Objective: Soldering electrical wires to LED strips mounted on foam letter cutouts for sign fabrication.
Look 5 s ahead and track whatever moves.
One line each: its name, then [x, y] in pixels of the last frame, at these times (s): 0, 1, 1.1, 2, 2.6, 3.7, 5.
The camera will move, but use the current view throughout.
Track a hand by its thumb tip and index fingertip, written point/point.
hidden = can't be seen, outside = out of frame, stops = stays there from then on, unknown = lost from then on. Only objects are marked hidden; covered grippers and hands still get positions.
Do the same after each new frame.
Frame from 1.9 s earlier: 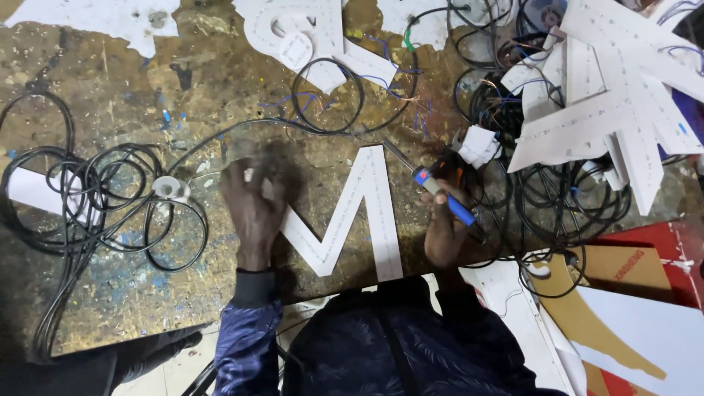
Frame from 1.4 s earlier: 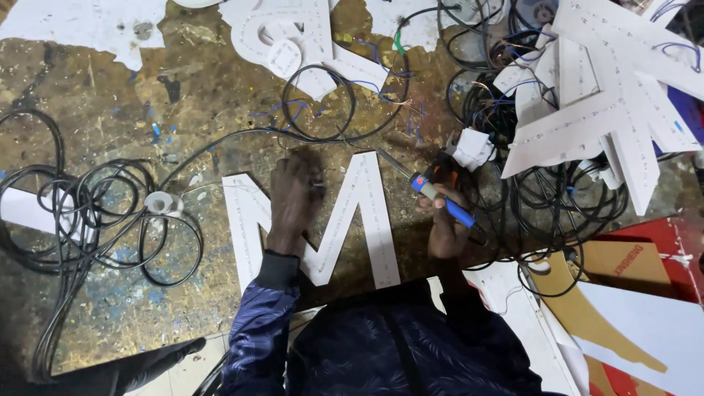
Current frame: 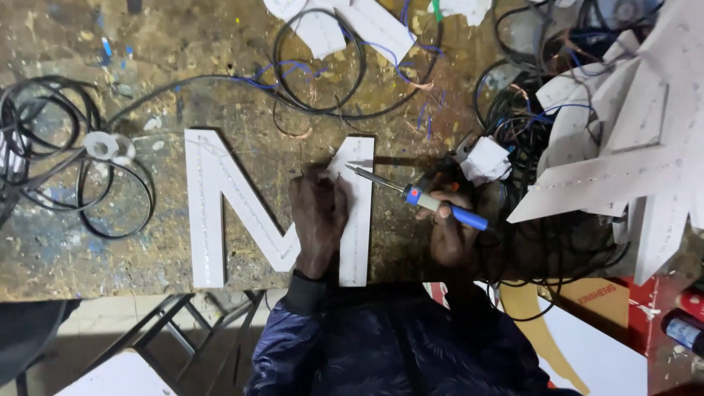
blue-handled soldering iron: [420, 198] [416, 194] [416, 195] [426, 192] [427, 191] [425, 191] [436, 176]
left hand: [340, 182]/[328, 182] [335, 184]/[322, 174] [335, 185]/[322, 172] [335, 183]/[322, 161] [337, 186]/[326, 162] [337, 187]/[327, 162] [250, 84]/[245, 81]
right hand: [445, 212]/[438, 197] [442, 204]/[434, 194] [443, 203]/[435, 194] [454, 199]/[447, 189] [456, 198]/[449, 189] [452, 199]/[446, 187] [467, 189]/[452, 173]

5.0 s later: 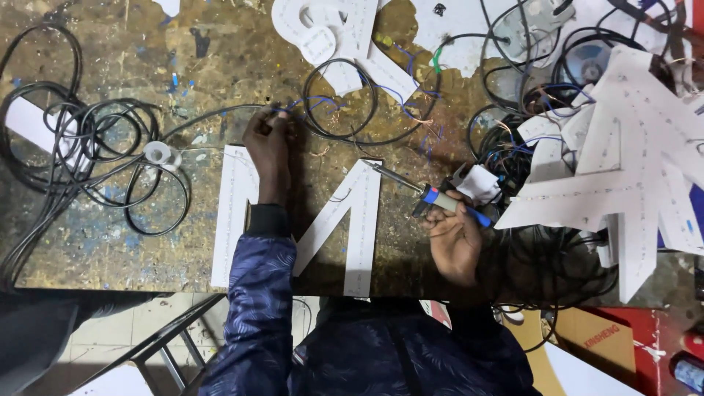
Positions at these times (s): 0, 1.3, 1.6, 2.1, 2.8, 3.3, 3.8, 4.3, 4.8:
blue-handled soldering iron: [436, 197] [423, 209] [418, 212] [415, 211] [414, 212] [411, 210] [417, 207] [436, 170] [428, 184]
short blue wire: [282, 110] [345, 192] stops
left hand: [283, 113]/[279, 111] [349, 192]/[351, 192] [346, 194]/[348, 194] [342, 200]/[345, 198] stops
right hand: [463, 208]/[450, 194] [444, 216]/[440, 204] [440, 218]/[434, 208] [435, 219]/[428, 208] [436, 221]/[428, 210] [434, 218]/[426, 209] [438, 214]/[432, 203] [458, 180]/[446, 167] [438, 200]/[440, 186]

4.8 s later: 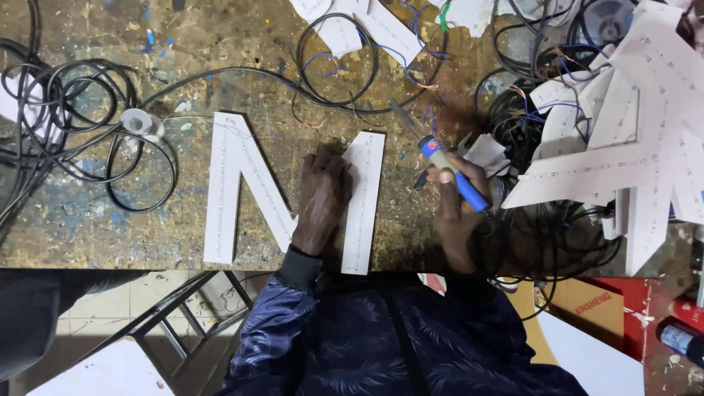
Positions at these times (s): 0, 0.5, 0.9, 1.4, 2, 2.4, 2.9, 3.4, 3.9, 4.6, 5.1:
white foam letter M: [289, 212] [289, 212] [289, 212] [289, 212] [293, 208] [301, 204] [354, 198] [421, 206] [422, 181] [404, 134] [404, 133]
blue-handled soldering iron: [436, 154] [431, 165] [430, 173] [417, 180] [401, 203] [409, 221] [526, 253] [600, 258] [611, 252] [610, 196] [613, 202]
short blue wire: [347, 166] [348, 167] [347, 166] outside stops
left hand: [348, 170]/[345, 173] [350, 170]/[347, 172] [349, 172]/[347, 170] [317, 184]/[320, 173] [323, 194]/[322, 171] [334, 223]/[337, 191] [379, 236]/[390, 222] [445, 253]/[451, 245] [452, 216]/[454, 214] [405, 180]/[384, 147] [373, 117]/[371, 105]
right hand: [446, 172]/[448, 157] [440, 182]/[441, 164] [440, 190]/[439, 174] [435, 195]/[430, 180] [415, 220]/[415, 202] [411, 239]/[418, 223] [491, 278]/[515, 256] [557, 281]/[589, 265] [552, 263]/[570, 253] [530, 196]/[576, 202] [542, 192]/[581, 200]

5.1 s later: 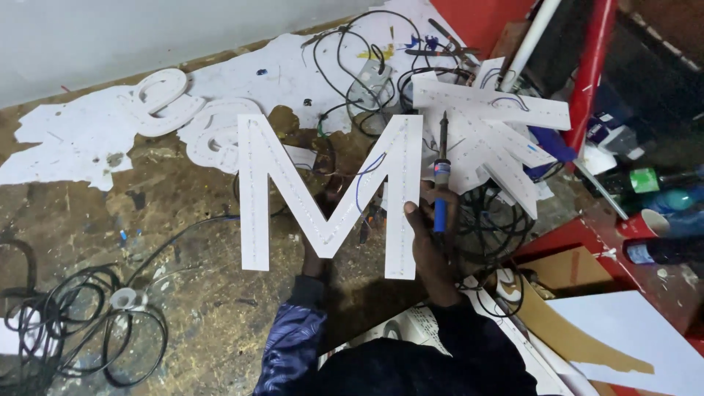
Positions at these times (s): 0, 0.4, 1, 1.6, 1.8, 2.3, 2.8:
white foam letter M: [329, 211] [359, 180] [394, 144] [452, 138] stops
blue-handled soldering iron: [442, 176] [483, 176] [504, 140] [482, 150] [483, 152] [399, 193] [336, 225]
short dark wire with copper ends: hidden hidden hidden hidden hidden [331, 203] [288, 237]
left hand: [309, 215]/[303, 208] [316, 207]/[323, 201] [372, 163]/[367, 153] [428, 158]/[434, 149] [409, 169]/[418, 162] [328, 208]/[338, 200] [266, 230]/[271, 222]
right hand: [403, 193]/[429, 185] [444, 187]/[466, 185] [472, 160]/[488, 146] [459, 174]/[459, 161] [457, 175]/[460, 162] [389, 218]/[385, 214] [330, 255]/[333, 253]

